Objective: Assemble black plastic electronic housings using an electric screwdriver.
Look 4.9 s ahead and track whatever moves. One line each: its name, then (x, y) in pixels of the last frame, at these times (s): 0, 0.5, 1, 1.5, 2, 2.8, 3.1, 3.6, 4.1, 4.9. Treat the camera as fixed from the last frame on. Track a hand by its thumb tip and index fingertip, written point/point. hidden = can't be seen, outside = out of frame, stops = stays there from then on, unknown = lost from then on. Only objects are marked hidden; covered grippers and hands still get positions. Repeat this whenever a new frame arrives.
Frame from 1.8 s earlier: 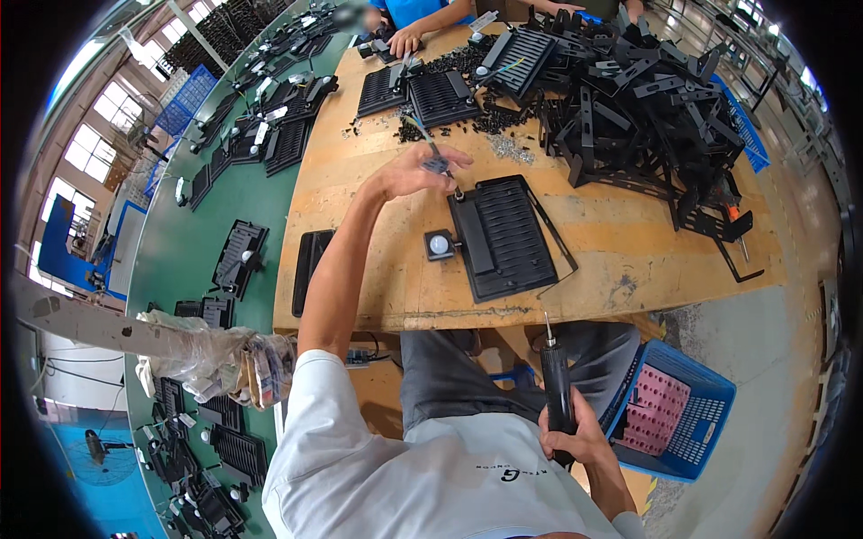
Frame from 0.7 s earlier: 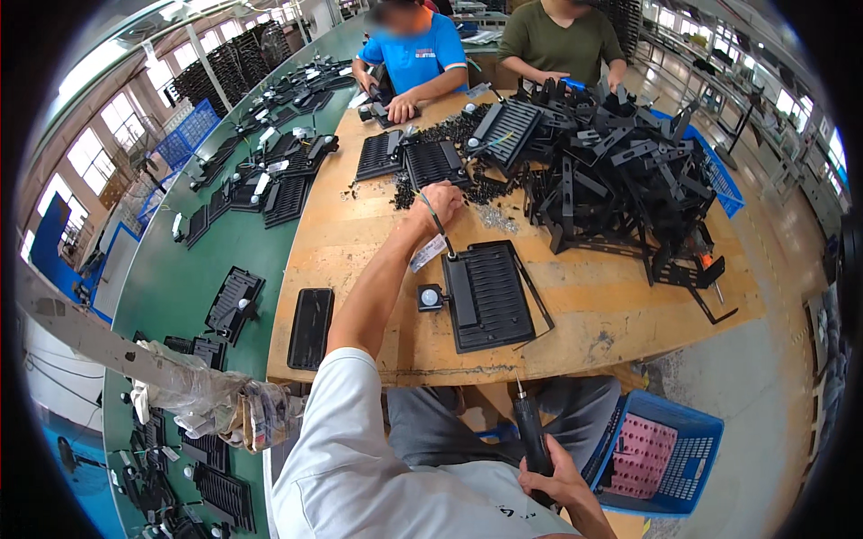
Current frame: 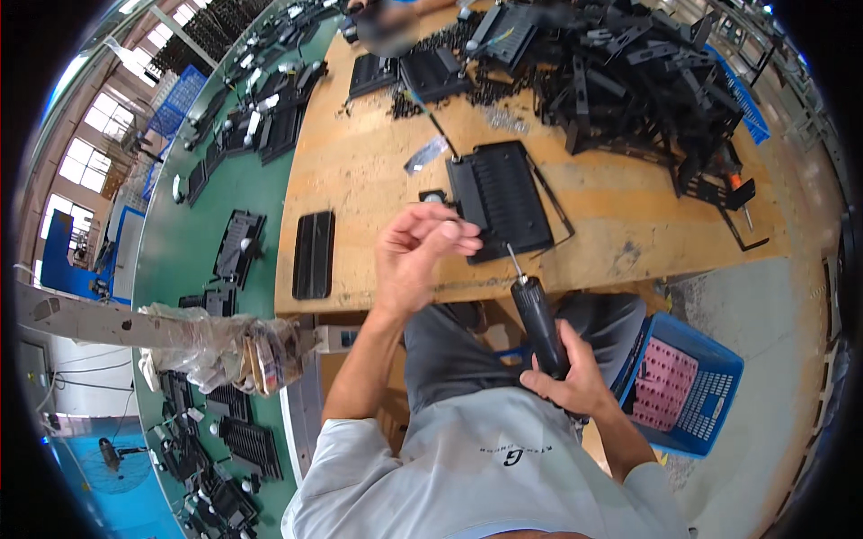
black electric screwdriver: (538, 323) (527, 337) (528, 340) (548, 325) (560, 332) (558, 343) (560, 344) (555, 339) stops
small black screw: hidden (481, 253) (495, 258) (535, 235) (547, 252) (539, 265) (537, 268) (527, 265) (520, 263) (520, 261)
left hand: (445, 223)/(446, 211) (471, 254)/(482, 244) (487, 262)/(502, 260) (525, 232)/(532, 219) (471, 119)/(478, 118) (496, 93)/(486, 91) (521, 185)/(516, 182) (511, 251)/(511, 246) (515, 252)/(518, 248) (513, 255)/(527, 248)
right hand: (522, 379)/(539, 343) (510, 388)/(525, 339) (517, 395)/(517, 352) (520, 372)/(541, 330) (536, 375)/(553, 336) (539, 387)/(551, 355) (544, 385)/(556, 359) (540, 379)/(549, 347) (536, 377)/(547, 340) (534, 377)/(542, 346)

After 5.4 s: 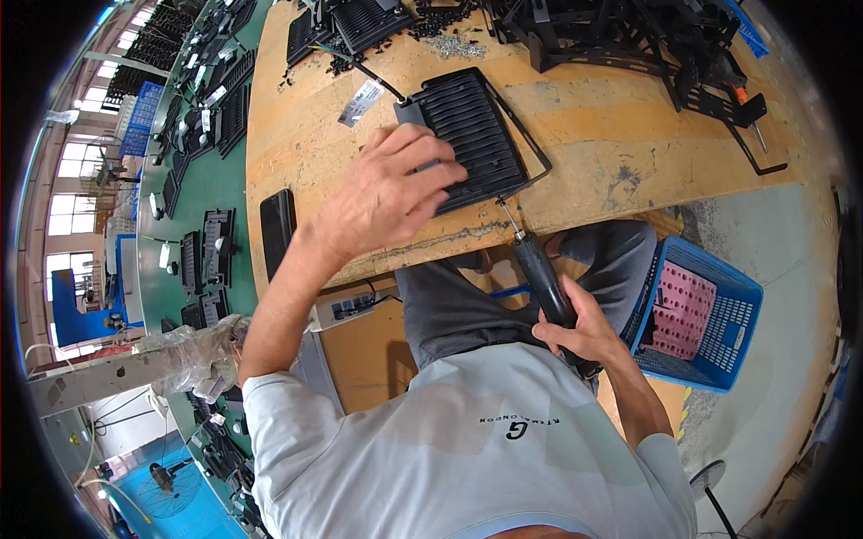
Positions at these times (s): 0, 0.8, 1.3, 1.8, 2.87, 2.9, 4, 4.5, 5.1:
black electric screwdriver: (543, 282) (543, 281) (541, 279) (539, 280) (545, 280) (545, 280) (559, 272) (562, 272) (556, 277)
black finned floodlight housing: (462, 137) (462, 137) (462, 137) (462, 137) (462, 137) (462, 137) (480, 138) stops
left hand: (420, 194)/(461, 172) (477, 248)/(486, 239) (481, 196)/(484, 187) (480, 195)/(484, 187) (467, 193)/(481, 165) (461, 194)/(477, 166) (440, 186)/(551, 134) (440, 188)/(548, 141) (444, 190)/(549, 142)
right hand: (533, 332)/(538, 294) (534, 331)/(538, 291) (531, 328)/(541, 300) (528, 329)/(535, 294) (534, 328)/(537, 288) (534, 327)/(538, 288) (551, 319)/(553, 271) (554, 321)/(559, 271) (539, 325)/(548, 281)

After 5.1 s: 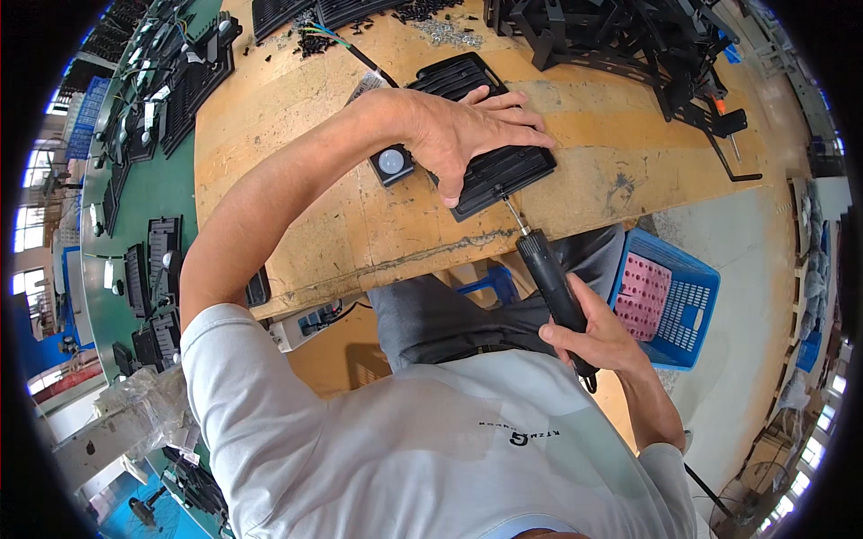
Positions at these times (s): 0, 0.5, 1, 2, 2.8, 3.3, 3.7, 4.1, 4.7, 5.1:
black electric screwdriver: (552, 283) (546, 289) (543, 285) (570, 341) (588, 376) (595, 358) (602, 332) (580, 312) (536, 277) (534, 276)
black finned floodlight housing: (481, 139) (481, 141) (481, 135) (639, 251) (627, 276) (624, 277) (624, 277) (624, 277) hidden hidden
left hand: (433, 192)/(548, 145) (434, 196)/(547, 148) (433, 192)/(550, 146) (602, 283)/(632, 238) (620, 274)/(627, 275) (639, 280)/(642, 276) (653, 291)/(656, 283) (426, 135)/(422, 129) (196, 150)/(188, 147) (179, 198)/(173, 195)
right hand: (540, 332)/(541, 286) (535, 339)/(532, 298) (528, 335)/(530, 293) (555, 379)/(566, 352) (589, 377)/(579, 379) (591, 368)/(586, 363) (583, 357)/(592, 339) (566, 344)/(576, 328) (533, 313)/(538, 279) (529, 307)/(528, 271)

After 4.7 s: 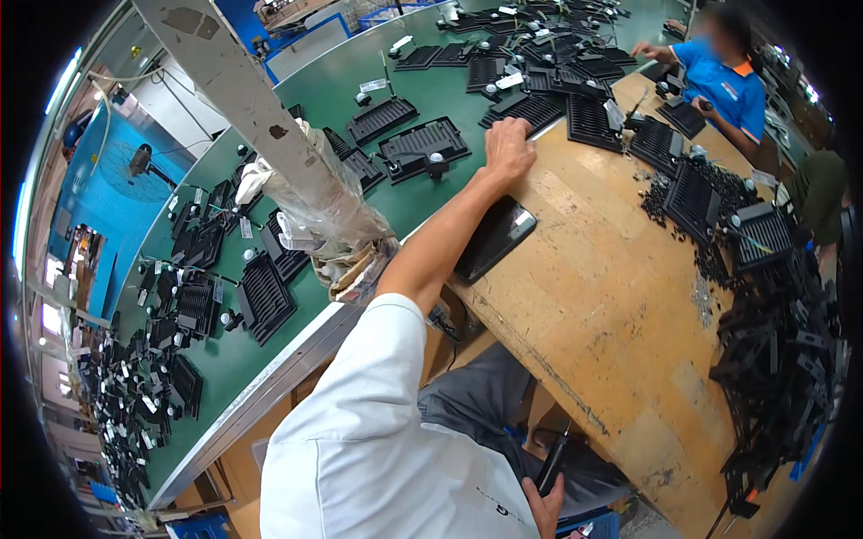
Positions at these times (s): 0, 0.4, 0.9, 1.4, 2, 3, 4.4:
black electric screwdriver: (552, 465) (551, 463) (538, 479) hidden hidden (545, 457) (542, 479)
black finned floodlight housing: (523, 110) (523, 110) (523, 110) (523, 110) (519, 123) (625, 189) (662, 376)
black finned floodlight housing: (423, 147) (416, 145) (353, 149) (336, 157) stops
left hand: (528, 143)/(526, 131) (471, 135)/(470, 127) (383, 137)/(379, 131) (493, 91)/(483, 87) (526, 102)/(514, 93) (640, 125)/(643, 129) (751, 346)/(751, 336)
right hand: (523, 479)/(549, 467) (526, 473)/(550, 457) (520, 469)/(556, 462) (527, 449)/(558, 446) (545, 431)/(570, 420) (519, 472)/(540, 462) (513, 486)/(537, 483)

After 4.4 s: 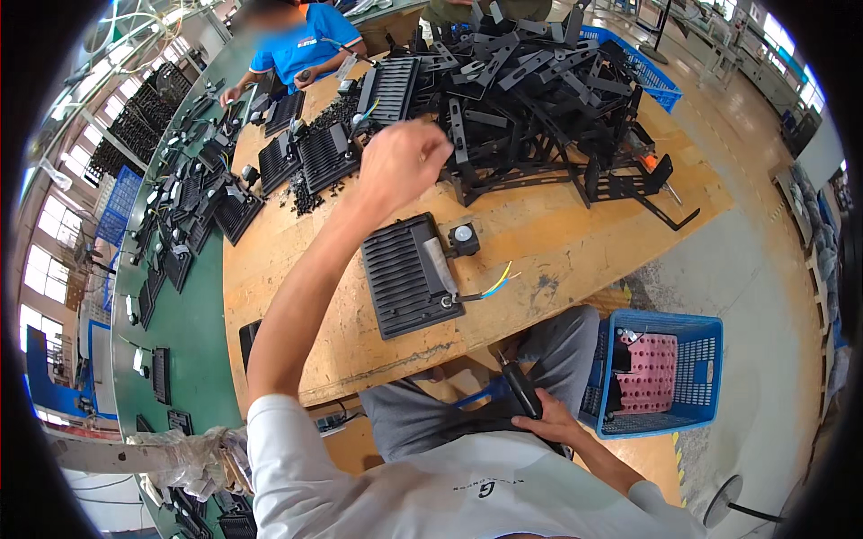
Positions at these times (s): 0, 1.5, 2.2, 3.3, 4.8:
black electric screwdriver: (523, 391) (528, 388) (531, 394) (471, 367) (489, 403)
small black screw: hidden hidden hidden (391, 292) (439, 339)
left hand: (444, 153)/(436, 150) (373, 275)/(365, 286) (320, 233)/(319, 230) (378, 291)/(388, 285) (373, 195)/(375, 187)
right hand: (513, 423)/(529, 394) (518, 416)/(532, 395) (525, 426)/(536, 394) (467, 422)/(477, 385) (483, 449)/(490, 407)

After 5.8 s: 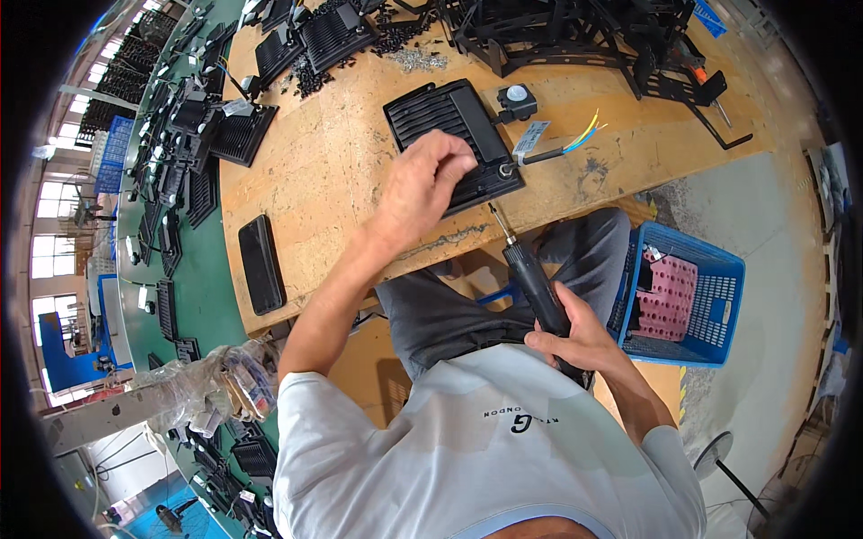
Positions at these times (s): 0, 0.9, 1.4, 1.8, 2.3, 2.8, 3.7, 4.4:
black electric screwdriver: (538, 291) (527, 277) (521, 278) (516, 282) (510, 285) (520, 287) stops
black U-shaped mounting bracket: (395, 141) (395, 141) (395, 141) (395, 141) (386, 159) (402, 151) (395, 155) (394, 150)
small black screw: (491, 206) (481, 193) (477, 194) (477, 200) (468, 202) (487, 199) (490, 195) (486, 190)
left hand: (464, 157)/(461, 156) (469, 183)/(465, 179) (468, 186)/(466, 181) (467, 205)/(465, 194) (457, 209)/(457, 200) (472, 209)/(474, 199) (456, 217)/(470, 195) (458, 208)/(471, 194)
right hand: (525, 339)/(531, 301) (512, 328)/(524, 291) (507, 329)/(518, 291) (502, 330)/(514, 299) (497, 334)/(506, 302) (505, 332)/(508, 294) stops

